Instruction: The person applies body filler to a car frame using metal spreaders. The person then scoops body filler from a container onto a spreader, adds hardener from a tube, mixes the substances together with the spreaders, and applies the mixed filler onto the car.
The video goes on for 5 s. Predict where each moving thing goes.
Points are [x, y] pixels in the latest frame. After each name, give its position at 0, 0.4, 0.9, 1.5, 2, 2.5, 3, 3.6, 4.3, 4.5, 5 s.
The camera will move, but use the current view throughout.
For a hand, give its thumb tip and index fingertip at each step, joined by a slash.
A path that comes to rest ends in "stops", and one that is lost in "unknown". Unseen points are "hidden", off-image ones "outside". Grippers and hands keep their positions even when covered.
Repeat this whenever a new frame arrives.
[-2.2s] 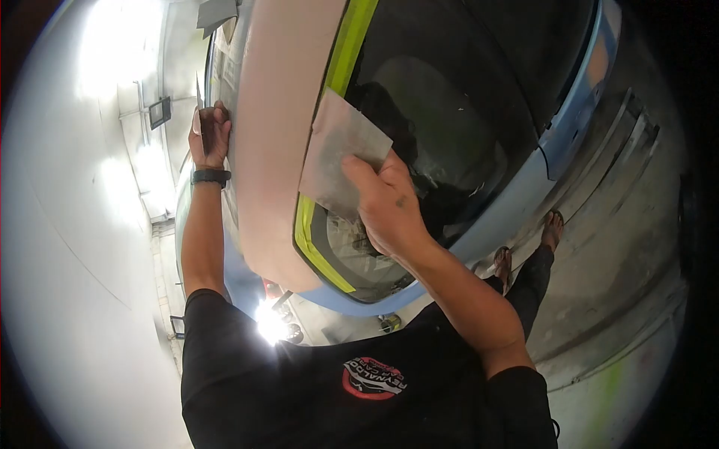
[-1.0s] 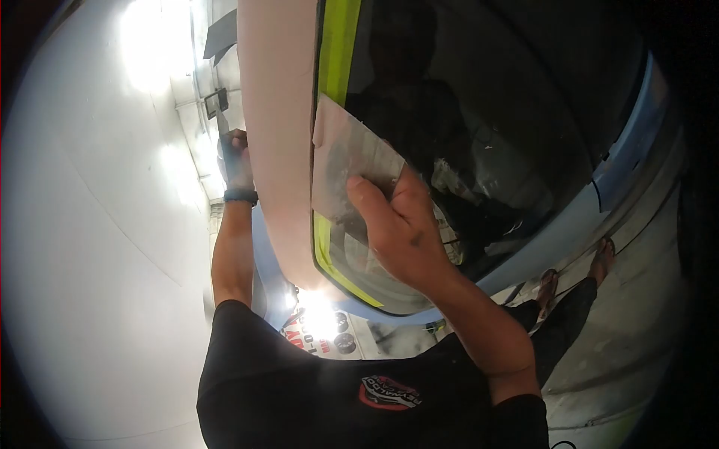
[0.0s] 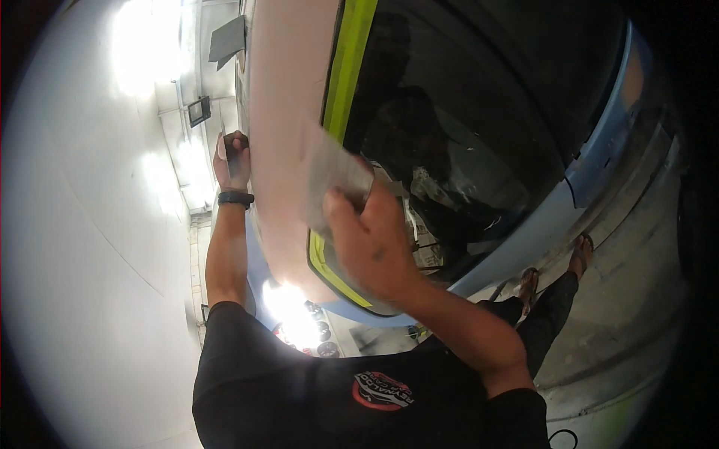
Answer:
metal spreader: [335, 177] [350, 174] [330, 177] [335, 190] [316, 206] [331, 208] [314, 204] [328, 225] [310, 225] [298, 250] [324, 220]
right hand: [338, 192]/[331, 156] [354, 193]/[345, 159] [329, 200]/[328, 158] [336, 216]/[333, 177] [320, 229]/[323, 181] [337, 232]/[333, 189] [311, 226]/[318, 179] [333, 243]/[331, 206] [302, 242]/[318, 199] [295, 265]/[305, 218] [323, 245]/[330, 201]

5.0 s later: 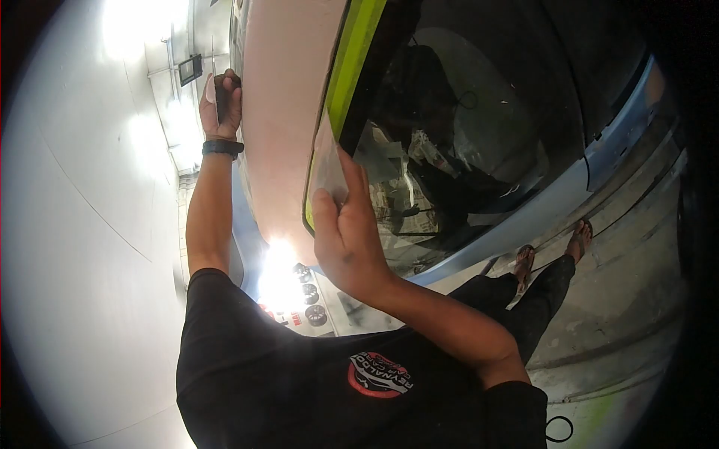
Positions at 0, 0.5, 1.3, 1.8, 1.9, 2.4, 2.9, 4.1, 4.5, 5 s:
metal spreader: [328, 166] [314, 170] [440, 252] [276, 321] [257, 322] [269, 291] [340, 244] [309, 214] [312, 227] [312, 210]
metal spreader: [216, 92] [217, 93] [208, 97] [208, 243] [202, 257] [212, 249] [224, 149] [221, 157] stops
left hand: [207, 79]/[215, 81] [207, 80]/[215, 81] [192, 92]/[204, 87] [188, 255]/[199, 231] [187, 266]/[196, 245] [202, 259]/[205, 237] [213, 147]/[221, 140] [214, 149]/[215, 149] stops
right hand: [326, 197]/[336, 143] [301, 189]/[321, 137] [440, 273]/[440, 241] [297, 333]/[259, 319] [278, 336]/[245, 320] [282, 311]/[258, 291] [345, 252]/[339, 228] [307, 228]/[308, 190] [307, 245]/[311, 205] [312, 225]/[312, 186]

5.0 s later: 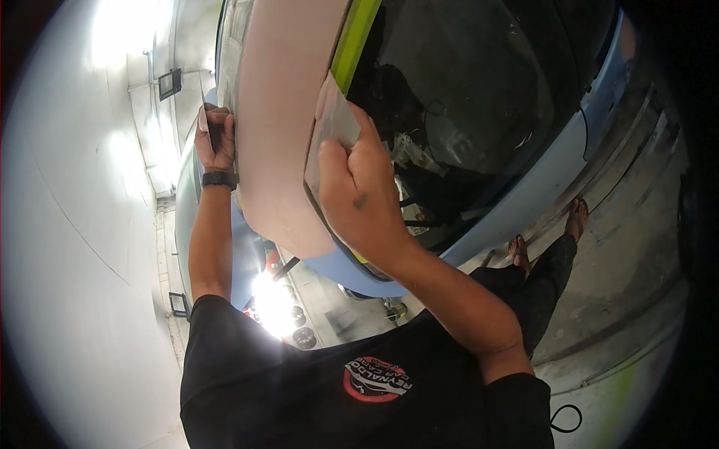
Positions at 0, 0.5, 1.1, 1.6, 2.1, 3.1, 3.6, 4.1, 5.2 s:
metal spreader: [331, 129] [304, 137] [322, 182] [310, 168] [322, 181] [279, 231] [391, 252] [474, 259] [293, 369]
metal spreader: [209, 121] [210, 122] [208, 124] [209, 123] [209, 124] [209, 122] [210, 119] [208, 202] [273, 294]
left hand: [200, 115]/[203, 109] [201, 114]/[203, 110] [200, 114]/[204, 110] [200, 115]/[203, 111] [199, 115]/[202, 113] [199, 114]/[202, 111] [199, 112]/[207, 106] [189, 208]/[202, 190] [245, 275]/[266, 272]
right hand: [333, 144]/[330, 104] [306, 161]/[309, 116] [325, 194]/[324, 154] [304, 184]/[314, 144] [323, 195]/[325, 154] [285, 250]/[280, 199] [403, 255]/[392, 230] [487, 299]/[495, 240] [313, 399]/[294, 382]

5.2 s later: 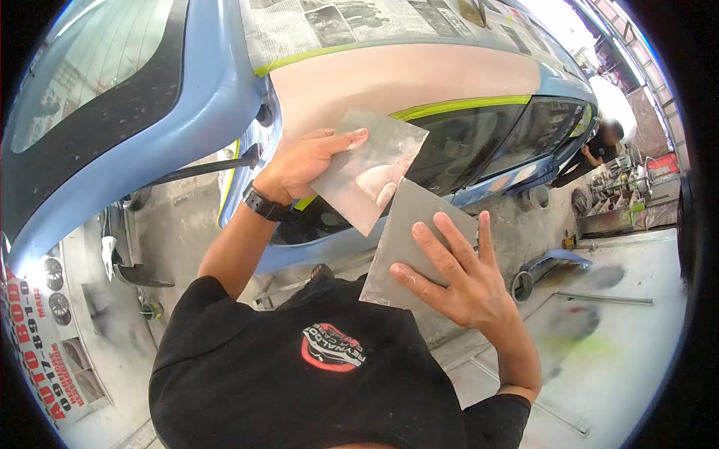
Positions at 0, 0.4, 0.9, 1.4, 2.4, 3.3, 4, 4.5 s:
metal spreader: [416, 247] [426, 227] [457, 166] [444, 140] [447, 127] [445, 127] [442, 136] [439, 129]
metal spreader: [368, 168] [353, 155] [304, 208] [322, 203] [319, 212] [316, 210] stops
left hand: [362, 130]/[373, 145] [342, 123]/[356, 130] [294, 179]/[309, 187] [315, 172]/[326, 199] [311, 180]/[326, 205] [307, 177]/[322, 203] [302, 177]/[316, 202] [301, 177]/[315, 202]
right hand: [423, 285]/[400, 270] [442, 252]/[422, 234] [462, 175]/[456, 159] [438, 148]/[428, 143] [441, 135]/[430, 128] [440, 134]/[428, 131] [436, 146]/[425, 139] [434, 139]/[425, 129]

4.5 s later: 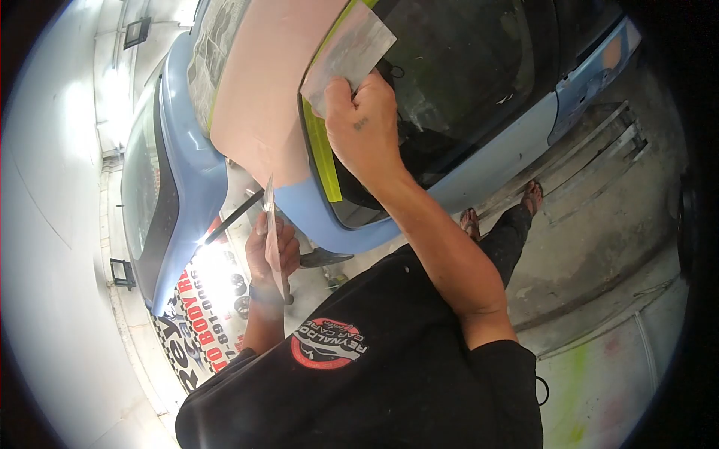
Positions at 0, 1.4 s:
metal spreader: [273, 238] [273, 256]
left hand: [254, 213]/[270, 230] [256, 231]/[270, 248]
right hand: [337, 82]/[331, 71] [346, 68]/[333, 73]

